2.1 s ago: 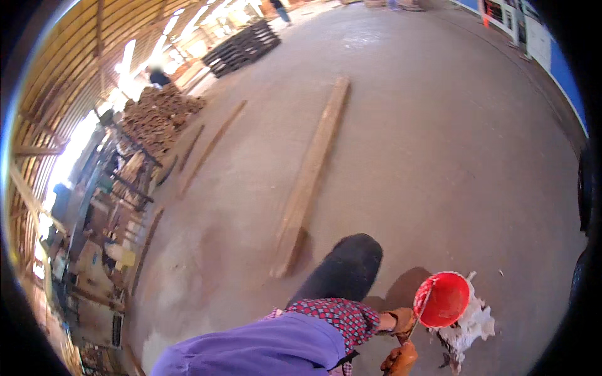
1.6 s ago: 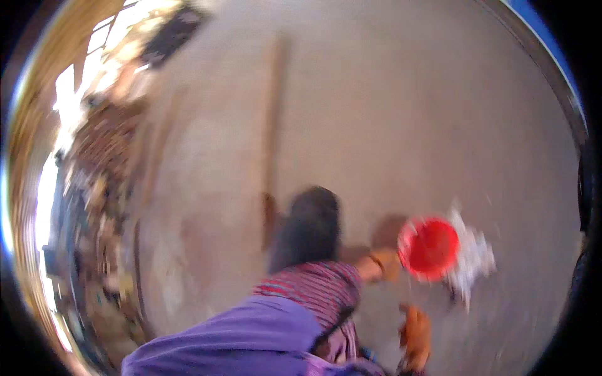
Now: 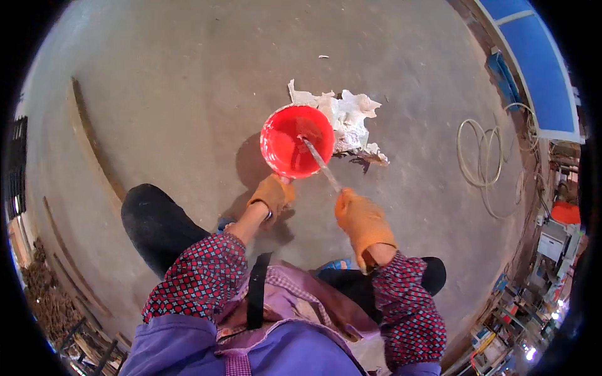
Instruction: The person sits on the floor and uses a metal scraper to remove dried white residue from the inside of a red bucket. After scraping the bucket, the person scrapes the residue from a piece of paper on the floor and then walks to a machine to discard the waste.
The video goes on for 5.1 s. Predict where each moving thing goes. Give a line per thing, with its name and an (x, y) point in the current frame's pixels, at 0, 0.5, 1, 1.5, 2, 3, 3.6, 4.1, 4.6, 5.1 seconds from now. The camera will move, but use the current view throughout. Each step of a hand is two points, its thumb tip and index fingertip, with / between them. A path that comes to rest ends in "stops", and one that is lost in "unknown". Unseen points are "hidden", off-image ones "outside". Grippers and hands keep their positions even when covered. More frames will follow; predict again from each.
red plastic bucket with handle: (296, 142) (313, 144) (297, 144) (299, 136) (304, 143) (306, 150) (306, 151) (299, 151) (288, 130) (269, 102)
long metal scraper: (322, 164) (333, 172) (338, 160) (316, 143) (340, 160) (345, 167) (320, 158) (317, 158) (342, 177) (351, 155)
left hand: (296, 180)/(289, 187) (305, 183)/(299, 189) (277, 178)/(284, 186) (272, 179)/(274, 181) (279, 182)/(278, 178) (270, 182)/(269, 184) (269, 192)/(268, 190) (267, 203)/(266, 193) (275, 172)/(267, 170) (258, 150)/(270, 150)
right hand: (341, 197)/(345, 201) (355, 209)/(358, 210) (372, 198)/(371, 188) (348, 178)/(350, 177) (373, 185)/(376, 186) (378, 187)/(379, 186) (356, 186)/(355, 189) (343, 189)/(334, 189) (368, 211)/(360, 214) (367, 186)/(371, 185)

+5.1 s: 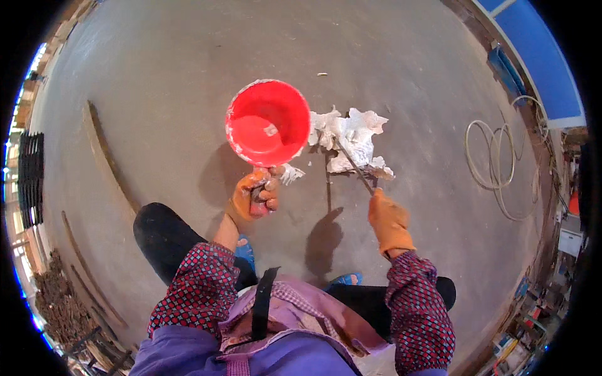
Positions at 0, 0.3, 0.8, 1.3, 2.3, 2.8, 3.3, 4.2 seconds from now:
red plastic bucket with handle: (268, 123) (280, 122) (282, 134) (274, 149) (275, 122) (274, 130) (284, 166) (268, 149)
long metal scraper: (356, 168) (373, 166) (324, 170) (335, 172) (326, 189) (317, 191) (318, 162) (329, 173)
left hand: (260, 169)/(272, 169) (268, 171)/(284, 171) (286, 161)/(290, 165) (286, 166)/(291, 171) (297, 163)/(304, 162) (302, 169)/(302, 170) (305, 201)/(306, 201) (287, 188)/(297, 189)
right hand: (373, 198)/(377, 197) (390, 204)/(394, 192) (349, 225)/(347, 205) (336, 208)/(340, 199) (336, 235)/(340, 222) (330, 229)/(331, 224) (319, 186)/(321, 187) (338, 208)/(336, 208)

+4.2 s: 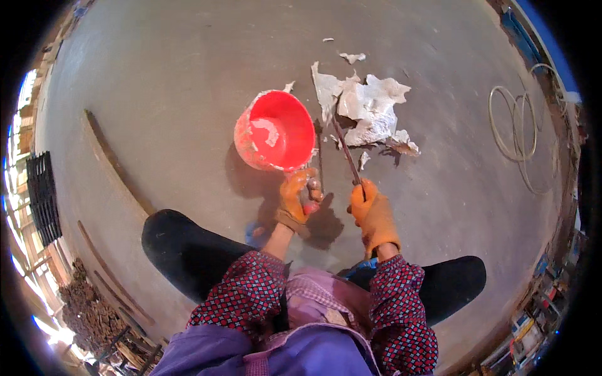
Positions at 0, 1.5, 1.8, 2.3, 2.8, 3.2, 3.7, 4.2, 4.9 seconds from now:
red plastic bucket with handle: (276, 131) (247, 111) stops
long metal scraper: (346, 150) (357, 101) (357, 100) (389, 90) (417, 205) (405, 196) (395, 194) (393, 195) (385, 194)
white paper-like dried residue scraps: (368, 107) (368, 107) (368, 107) (368, 107) (392, 116) (407, 154) (400, 162) (360, 136) (395, 145)
left hand: (302, 172)/(312, 171) (306, 183)/(291, 169) (299, 158)/(293, 144) (302, 84)/(295, 77) (386, 87)/(367, 67) (398, 147)/(382, 117) (373, 130)/(377, 127) (334, 109)/(337, 106) (364, 131)/(354, 113)
right hand: (359, 189)/(356, 189) (389, 134)/(389, 129) (397, 120)/(394, 116) (411, 109)/(411, 106) (427, 246)/(419, 238) (410, 225)/(400, 219) (405, 218)/(388, 211) (414, 236)/(397, 231) (396, 233)/(381, 228)

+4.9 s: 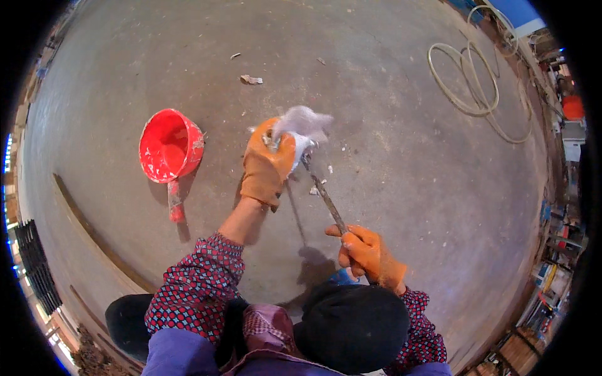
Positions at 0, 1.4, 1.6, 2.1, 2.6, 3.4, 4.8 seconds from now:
long metal scraper: (325, 196) (299, 197) (295, 195) (319, 197) (304, 194) (332, 194) (286, 117)
white paper-like dried residue scraps: (299, 133) (278, 167) (271, 165) (280, 148) (287, 156) (272, 150) (249, 99)
left hand: (284, 134)/(270, 120) (263, 162)/(266, 147) (252, 151)/(257, 136) (245, 140)/(260, 134) (274, 147)/(276, 139) (249, 129)/(247, 125) (236, 96)/(232, 102)
right hand: (349, 236)/(334, 235) (317, 240)/(310, 233) (313, 238)/(306, 232) (337, 228)/(322, 226) (317, 237)/(306, 229) (358, 250)/(345, 245) (301, 141)/(305, 149)

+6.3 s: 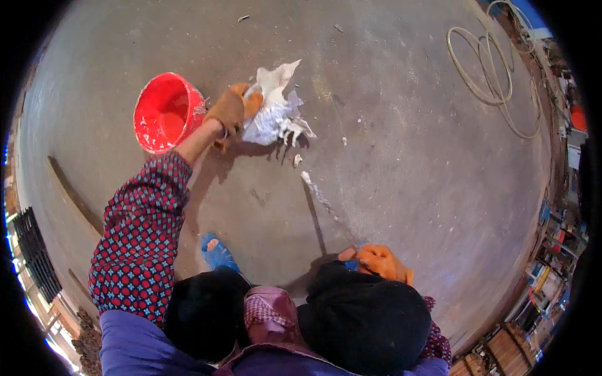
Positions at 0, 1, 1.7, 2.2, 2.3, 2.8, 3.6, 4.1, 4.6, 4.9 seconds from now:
long metal scraper: (327, 207) (361, 89) hidden hidden hidden hidden hidden hidden hidden hidden
white paper-like dried residue scraps: (274, 106) (240, 35) hidden hidden hidden hidden hidden hidden hidden hidden
left hand: (260, 96)/(253, 95) (220, 19)/(224, 33) unknown
right hand: (364, 255)/(352, 255) (445, 166)/(406, 187) unknown

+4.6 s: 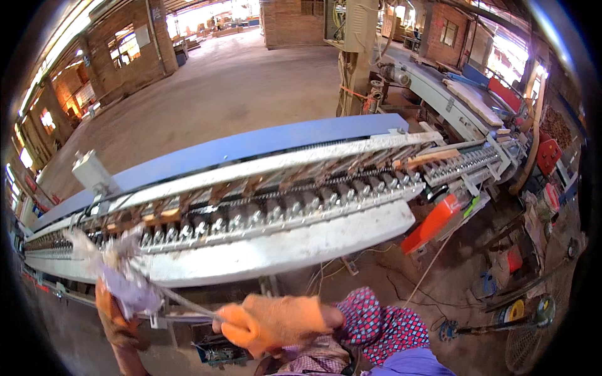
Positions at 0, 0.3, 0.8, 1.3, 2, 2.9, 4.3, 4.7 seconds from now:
long metal scraper: (188, 304) (221, 292) (286, 264) (359, 224) (152, 363) hidden hidden hidden
white paper-like dried residue scraps: (118, 271) (281, 43) hidden hidden hidden hidden hidden hidden
left hand: (132, 294)/(112, 265) (255, 42)/(239, 40) unknown
right hand: (239, 336)/(233, 330) (340, 93)/(340, 96) (389, 103)/(388, 111) (398, 272)/(388, 241) outside unknown

